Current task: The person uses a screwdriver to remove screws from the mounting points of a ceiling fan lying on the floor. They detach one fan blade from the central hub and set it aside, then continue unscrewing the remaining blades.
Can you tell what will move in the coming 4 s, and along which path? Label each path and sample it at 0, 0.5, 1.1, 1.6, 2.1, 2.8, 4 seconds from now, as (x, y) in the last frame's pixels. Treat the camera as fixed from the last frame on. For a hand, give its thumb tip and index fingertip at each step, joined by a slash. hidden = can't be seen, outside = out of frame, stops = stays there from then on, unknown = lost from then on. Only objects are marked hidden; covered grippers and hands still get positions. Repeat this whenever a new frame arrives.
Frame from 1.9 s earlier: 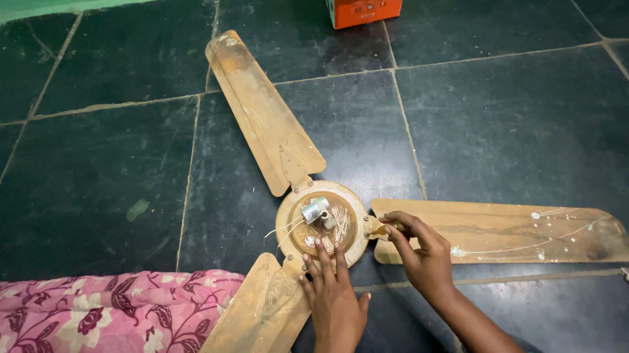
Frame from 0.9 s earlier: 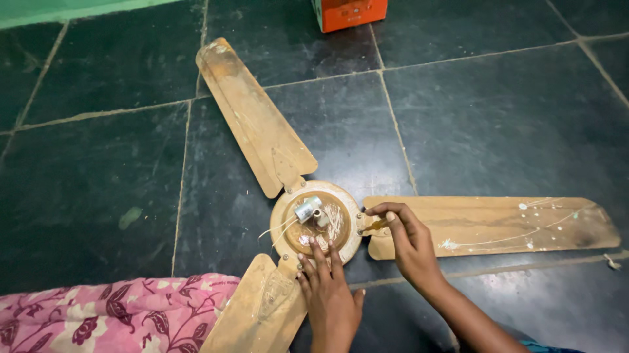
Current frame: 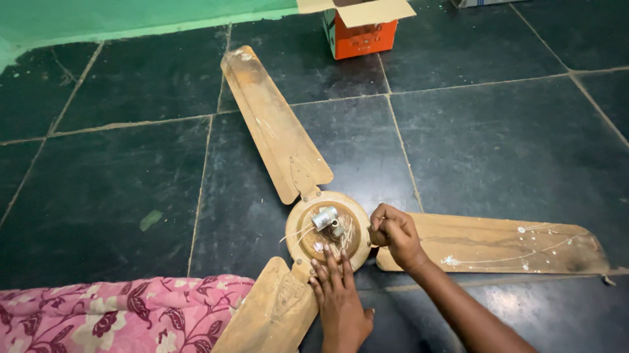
yellow-handled screwdriver: (377, 237) (389, 237) (385, 232) (385, 234) (383, 233) (388, 233) (394, 231)
tan three-blade ceiling fan: (327, 231) (328, 233) (328, 232) (329, 231) (328, 231) (327, 222) (331, 219)
left hand: (373, 310)/(338, 253) (374, 309)/(337, 253) (367, 309)/(335, 255) (363, 300)/(332, 246) (351, 280)/(328, 244) (344, 267)/(327, 252) (358, 305)/(335, 259)
right hand: (383, 223)/(377, 227) (398, 223)/(411, 227) (390, 236)/(397, 230) (390, 237)/(390, 223) (389, 236)/(385, 219) (395, 240)/(393, 224) (396, 237)/(402, 214)

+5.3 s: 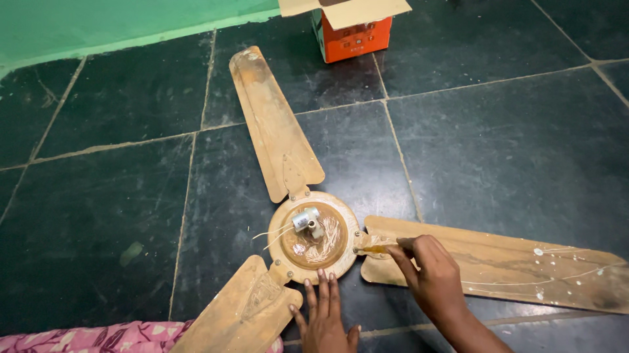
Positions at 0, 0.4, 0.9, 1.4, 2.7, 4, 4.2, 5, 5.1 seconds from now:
yellow-handled screwdriver: (380, 249) (377, 247) (373, 251) (371, 250) (366, 255) (376, 250) (384, 244) (376, 247) (375, 247)
left hand: (359, 330)/(328, 276) (358, 330)/(328, 275) (358, 330)/(327, 275) (359, 329)/(327, 275) (356, 322)/(329, 275) (350, 293)/(328, 269) (354, 324)/(319, 278) stops
right hand: (391, 249)/(403, 245) (394, 254)/(389, 235) (388, 259)/(386, 250) (381, 263)/(383, 251) (388, 276)/(365, 258) (382, 265)/(378, 242) (388, 248)/(390, 230) (381, 257)/(378, 224) (382, 258)/(376, 226)

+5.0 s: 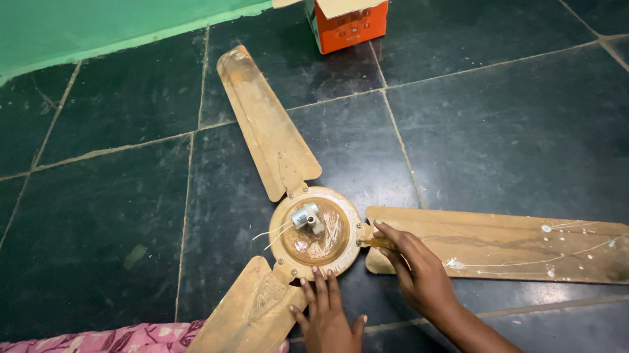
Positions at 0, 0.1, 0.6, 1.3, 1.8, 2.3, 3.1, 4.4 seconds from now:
yellow-handled screwdriver: (379, 243) (379, 243) (379, 243) (380, 245) (372, 248) (376, 247) (356, 267) (385, 237)
left hand: (365, 319)/(326, 272) (365, 318)/(327, 273) (364, 319)/(325, 272) (355, 303)/(331, 269) (359, 298)/(344, 268) (358, 296)/(345, 269) (354, 294)/(349, 278) (341, 290)/(323, 258)
right hand: (386, 253)/(380, 220) (386, 254)/(378, 222) (388, 252)/(388, 232) (387, 253)/(395, 234) (385, 264)/(376, 249) (381, 260)/(385, 246) (370, 279)/(370, 227) (392, 243)/(394, 224)

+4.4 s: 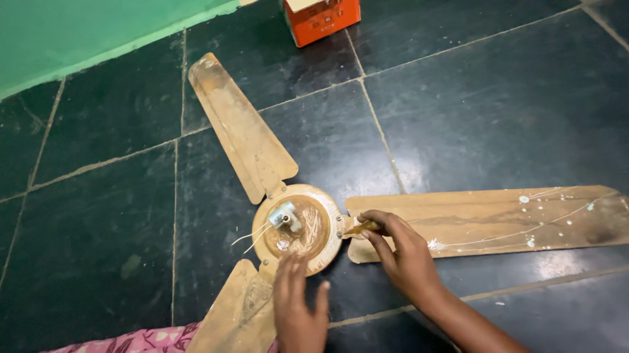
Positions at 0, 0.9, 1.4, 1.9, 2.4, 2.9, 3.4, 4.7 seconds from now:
yellow-handled screwdriver: (360, 228) (359, 229) (356, 232) (353, 234) (341, 237) (339, 251) (333, 257) (356, 223)
left hand: (325, 284)/(304, 254) (346, 298)/(316, 255) (348, 301)/(322, 260) (348, 299)/(322, 258) (344, 284)/(314, 248) (340, 279)/(337, 261) (336, 276)/(319, 276) (340, 278)/(326, 259)
right hand: (367, 234)/(367, 215) (367, 235)/(364, 205) (363, 239)/(367, 215) (358, 244)/(358, 216) (370, 251)/(339, 234) (345, 276)/(341, 219) (358, 249)/(360, 213) (376, 224)/(370, 202)

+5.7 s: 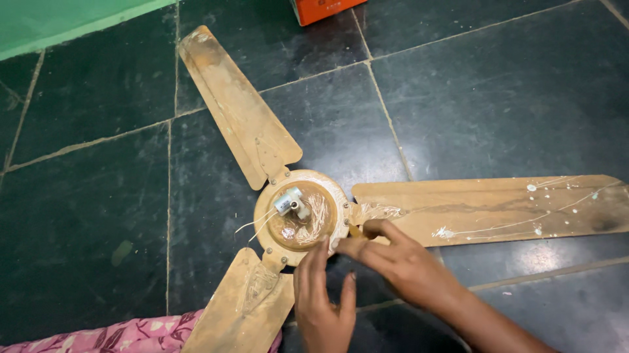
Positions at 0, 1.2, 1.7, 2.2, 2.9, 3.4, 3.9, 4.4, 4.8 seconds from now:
yellow-handled screwdriver: (356, 231) (348, 246) (350, 252) (375, 218) (370, 220) (404, 194) (377, 233) (366, 220) (367, 208)
left hand: (349, 272)/(324, 241) (347, 272)/(339, 258) (360, 271)/(340, 268) (343, 269)/(333, 253) (354, 288)/(314, 246) (348, 280)/(310, 241) (289, 282)/(241, 254) (339, 291)/(305, 250) (341, 293)/(307, 251)
right hand: (369, 267)/(346, 247) (361, 259)/(362, 215) (356, 272)/(345, 250) (378, 218)/(386, 200) (396, 238)/(375, 224) (413, 199)/(420, 181) (379, 237)/(388, 220) (366, 225)/(371, 210) (370, 214)/(375, 200)

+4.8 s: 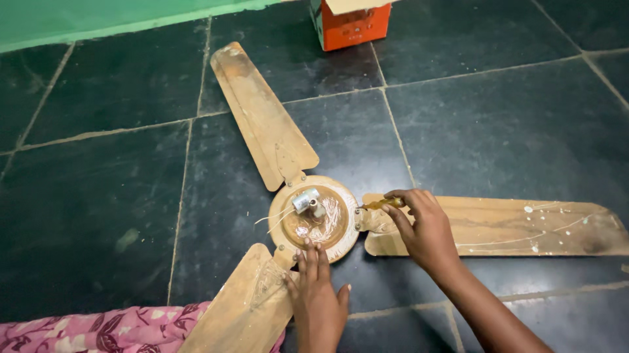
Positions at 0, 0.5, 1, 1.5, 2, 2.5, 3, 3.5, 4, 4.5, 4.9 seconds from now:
yellow-handled screwdriver: (382, 204) (380, 206) (376, 205) (378, 207) (395, 208) (394, 201) (390, 192) (390, 190) (373, 203) (399, 201) hidden
left hand: (348, 287)/(318, 245) (347, 287)/(317, 244) (347, 285)/(317, 244) (345, 268)/(329, 239) (404, 209)/(408, 190) (397, 199)/(397, 188) (398, 190)/(388, 182) (399, 182)/(387, 182) (366, 184)/(355, 193) (403, 195)/(402, 186) (352, 214)/(348, 205)
right hand: (385, 209)/(390, 197) (381, 210)/(388, 201) (379, 211)/(383, 200) (381, 212)/(384, 202) (388, 215)/(392, 205) (378, 256)/(388, 195) (377, 263)/(383, 199) stops

